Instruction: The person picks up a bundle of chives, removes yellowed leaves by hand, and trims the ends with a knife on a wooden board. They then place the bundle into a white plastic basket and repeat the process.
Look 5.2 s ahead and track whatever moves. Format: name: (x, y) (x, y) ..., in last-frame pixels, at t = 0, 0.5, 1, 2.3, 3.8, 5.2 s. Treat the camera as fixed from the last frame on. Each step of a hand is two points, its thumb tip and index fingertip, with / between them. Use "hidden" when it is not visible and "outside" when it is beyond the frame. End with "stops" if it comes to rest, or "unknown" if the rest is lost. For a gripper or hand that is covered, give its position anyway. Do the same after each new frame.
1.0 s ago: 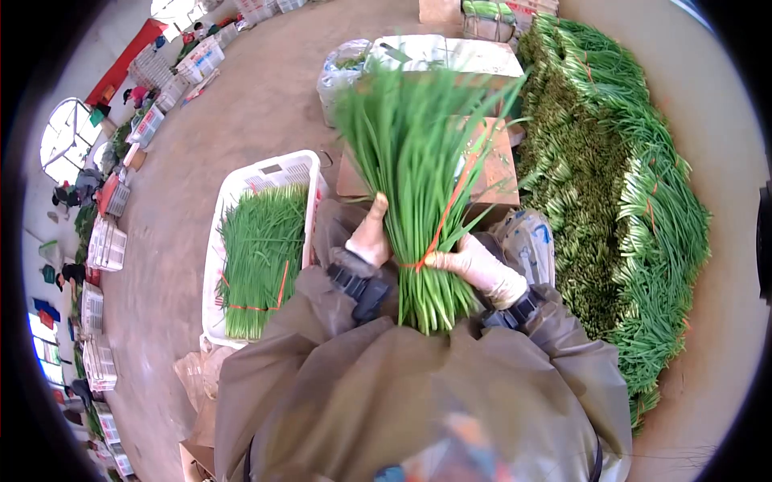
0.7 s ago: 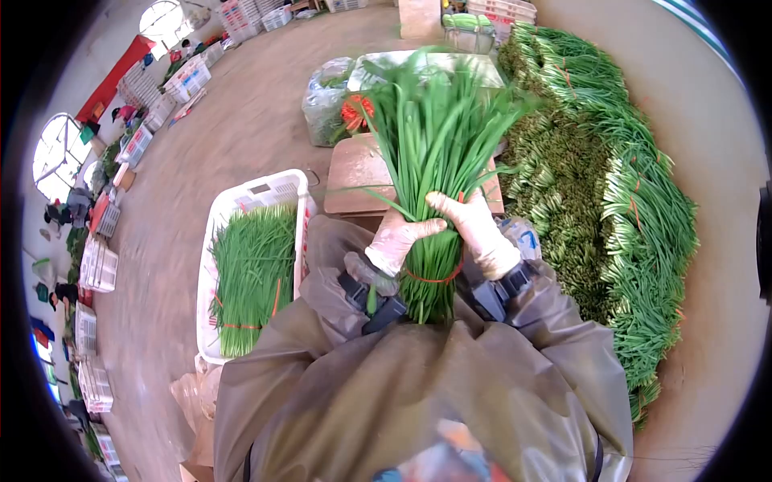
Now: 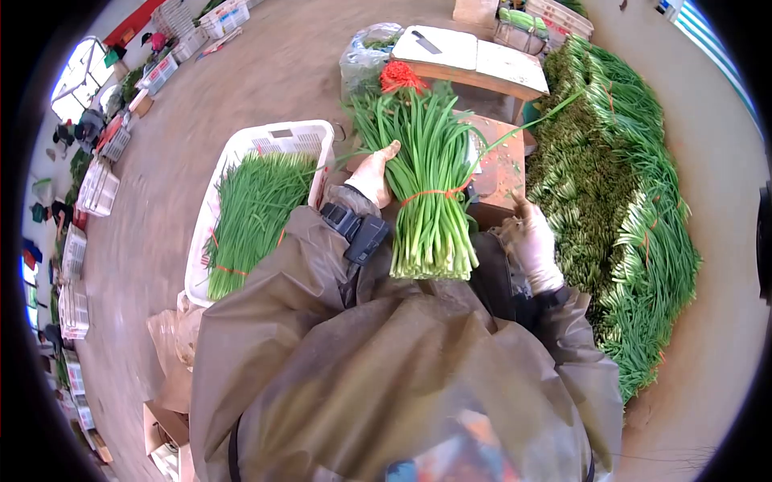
bundle of green chives tied with a red band: (422, 175) (436, 187) (299, 189) (228, 236) hidden (230, 219)
left hand: (398, 138)/(411, 144) (362, 197)/(363, 167) (271, 208)/(254, 173) (235, 263)/(231, 266) (251, 170)/(240, 160) (245, 255)/(224, 260)
right hand: (504, 218)/(513, 191) (414, 180)/(427, 124) (294, 224)/(284, 171) (220, 261)/(205, 258) (260, 209)/(258, 205) (366, 215)/(360, 208)

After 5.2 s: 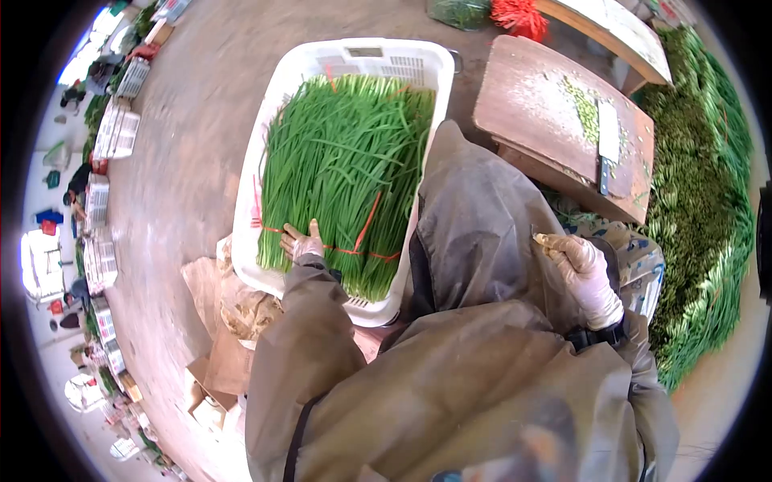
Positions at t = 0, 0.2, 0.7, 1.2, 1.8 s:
left hand: (314, 217)/(284, 221) (313, 214)/(283, 220) (378, 159)/(373, 148) (546, 175)/(554, 156) (383, 182)/(390, 161)
right hand: (553, 250)/(548, 239) (560, 272)/(556, 262) (570, 260)/(566, 249) (564, 264)/(559, 255) (556, 264)/(551, 254)

